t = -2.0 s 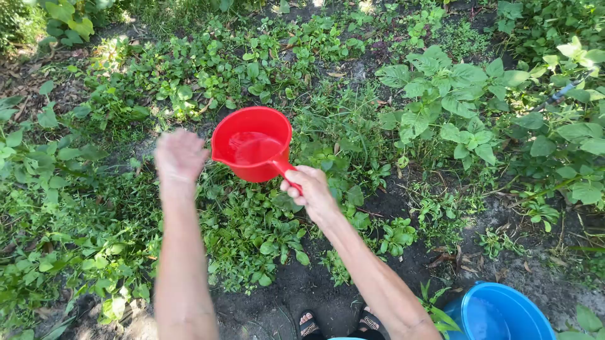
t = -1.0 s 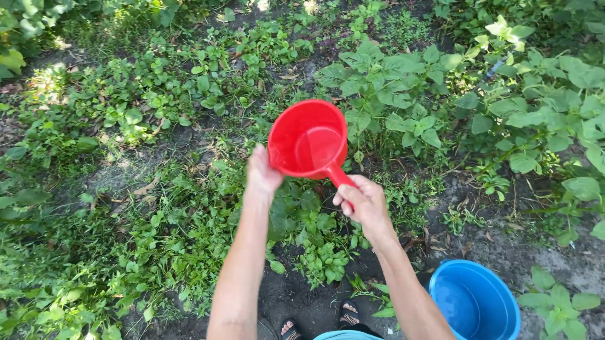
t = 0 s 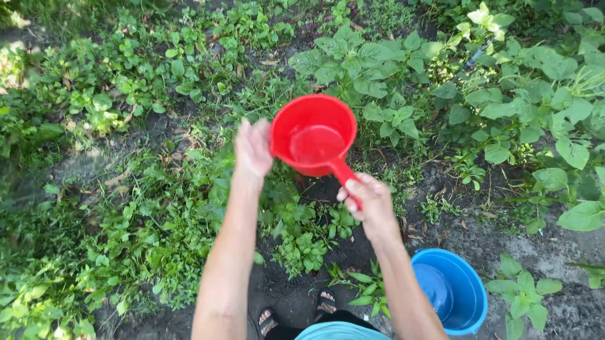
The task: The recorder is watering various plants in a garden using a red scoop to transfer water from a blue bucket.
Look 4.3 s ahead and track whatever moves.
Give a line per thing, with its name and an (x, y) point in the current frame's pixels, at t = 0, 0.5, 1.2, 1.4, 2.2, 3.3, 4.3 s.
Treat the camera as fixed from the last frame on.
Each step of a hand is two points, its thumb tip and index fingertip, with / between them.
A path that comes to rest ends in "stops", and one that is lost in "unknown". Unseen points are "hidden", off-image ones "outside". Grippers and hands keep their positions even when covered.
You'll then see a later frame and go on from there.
red plastic scoop: (315, 137) (353, 134) (318, 133) (336, 137) (338, 119) (375, 152) (259, 113)
left hand: (242, 116)/(264, 115) (230, 148)/(243, 144) (193, 119)/(212, 117) (235, 160)/(251, 160) (212, 116)/(221, 113) (301, 172)/(300, 181) (144, 120)/(167, 111)
right hand: (350, 182)/(345, 174) (375, 186)/(374, 176) (354, 185)/(351, 173) (366, 190)/(363, 179) (370, 177)/(366, 166) (414, 207)/(411, 194) (296, 161)/(294, 152)

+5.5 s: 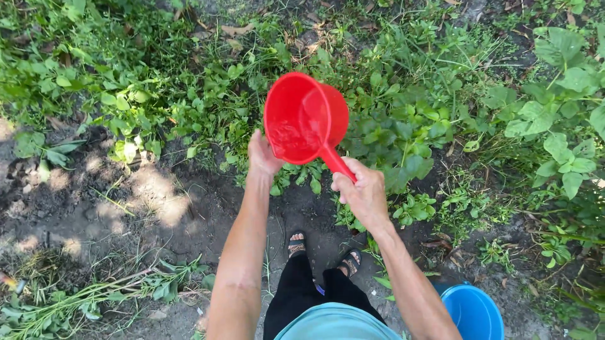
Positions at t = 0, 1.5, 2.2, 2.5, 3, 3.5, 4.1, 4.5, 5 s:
red plastic scoop: (305, 121) (374, 84) (353, 82) (346, 110) (342, 92) (338, 105) (389, 89) (390, 101) (507, 127)
left hand: (257, 123)/(274, 127) (247, 101)/(257, 107) (236, 51)/(231, 37) (238, 114)/(253, 114) (245, 54)/(249, 60) (239, 112)/(253, 111) (206, 21)/(205, 16) (311, 88)/(323, 92) (368, 48)/(378, 55)
right hand: (337, 177)/(334, 160) (387, 141)/(384, 130) (376, 143)/(372, 128) (353, 161)/(353, 147) (367, 150)/(363, 138) (336, 160)/(341, 148) (382, 145)/(380, 131) (385, 159)/(387, 144) (472, 187)/(478, 170)

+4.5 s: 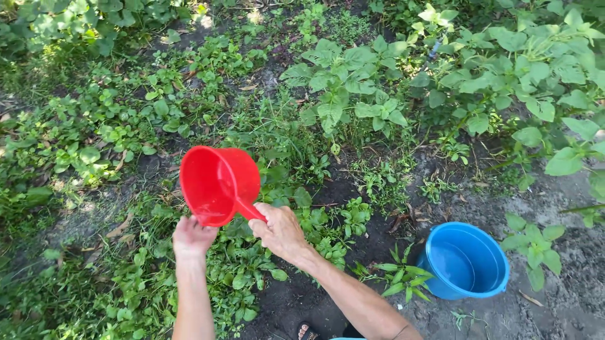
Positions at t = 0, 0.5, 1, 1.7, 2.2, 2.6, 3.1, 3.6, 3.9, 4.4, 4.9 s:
red plastic scoop: (220, 187) (294, 143) (290, 153) (299, 176) (314, 173) (306, 180) (330, 181) (348, 158) (304, 142) (259, 151) (227, 134)
left hand: (182, 216)/(194, 210) (193, 161)/(201, 161) (240, 159)/(253, 162) (265, 187)/(274, 187) (235, 185)/(240, 185) (262, 186)/(271, 192) (280, 200)/(288, 201) (266, 162)/(274, 160) (231, 172)/(241, 169) (164, 166)/(174, 172) (174, 151)/(186, 166)
right hand: (253, 224)/(249, 211) (313, 192)/(310, 178) (326, 196)/(321, 185) (328, 212)/(324, 201) (339, 214)/(335, 202) (348, 210)/(341, 201) (362, 213)/(355, 203) (382, 196)/(376, 187) (326, 180)/(321, 169) (297, 175)/(292, 171) (279, 164)/(273, 157)

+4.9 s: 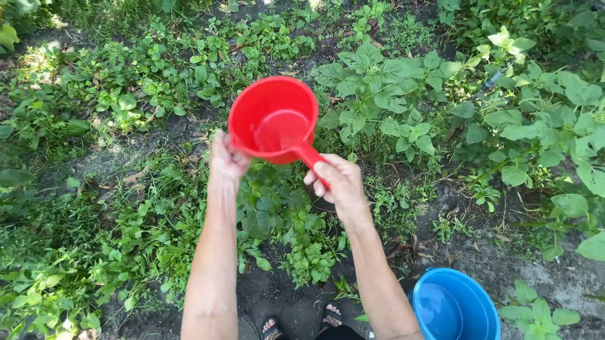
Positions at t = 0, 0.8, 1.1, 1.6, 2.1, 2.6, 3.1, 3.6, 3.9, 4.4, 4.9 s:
red plastic scoop: (275, 121) (273, 121) (273, 134) (211, 154) (206, 183) (218, 158) (196, 180) (191, 163) (159, 141) (176, 165) (195, 167)
left hand: (217, 124)/(225, 141) (194, 109)/(209, 125) (198, 165)/(205, 167) (127, 158)/(137, 176) (178, 196)/(190, 197) (127, 192)/(136, 192) (156, 194)/(175, 189) (164, 207)/(176, 203) (102, 161)/(126, 139) (162, 189)/(169, 189) (167, 222)/(174, 222)
right hand: (319, 164)/(313, 155) (315, 155)/(309, 151) (290, 176)/(289, 165) (255, 178)/(250, 177) (234, 214)/(232, 204) (267, 192)/(263, 180) (250, 206)/(246, 195) (239, 193)/(234, 181) (212, 169)/(205, 157) (219, 193)/(214, 182) (231, 203)/(226, 188)

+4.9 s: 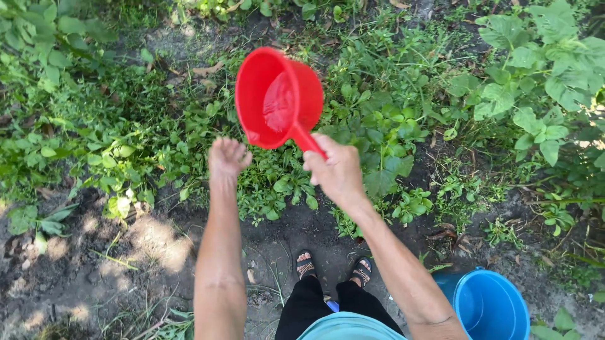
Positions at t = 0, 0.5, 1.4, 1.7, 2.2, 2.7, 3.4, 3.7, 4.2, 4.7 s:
red plastic scoop: (279, 100) (319, 61) (467, 74) (491, 125) (452, 141) (396, 96) (321, 78) (310, 96) (317, 87) (262, 127)
left hand: (218, 139)/(225, 141) (207, 4)/(204, 7) (374, 28)/(384, 27) (386, 127)/(388, 131) (378, 107)/(404, 117) (286, 108)/(295, 117) (151, 64)/(156, 63) (226, 151)/(238, 149) (200, 96)/(208, 123) (193, 129)/(203, 134)
right hand: (306, 155)/(304, 136) (365, 121)/(356, 105) (484, 162)/(486, 141) (499, 200)/(502, 182) (469, 218)/(474, 197) (410, 167)/(410, 141) (360, 135)/(356, 117) (340, 148)/(338, 129) (359, 152)/(357, 132) (303, 178)/(299, 159)

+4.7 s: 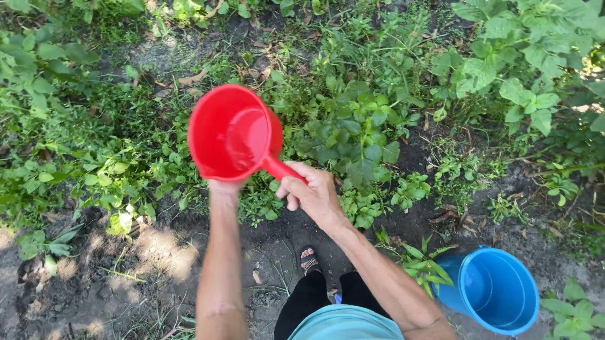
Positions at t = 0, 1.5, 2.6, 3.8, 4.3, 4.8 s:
red plastic scoop: (235, 135) (462, 171) (431, 144) (446, 119) (422, 143) (394, 101)
left hand: (175, 144)/(186, 147) (364, 168)/(371, 173) (363, 116)/(383, 119) (331, 109)/(346, 107) (351, 122)/(377, 126) (223, 141)/(237, 135)
right hand: (284, 181)/(278, 162) (476, 234)/(482, 214) (461, 214)/(464, 194) (472, 191)/(476, 171) (468, 204)/(466, 187) (435, 169)/(437, 149)

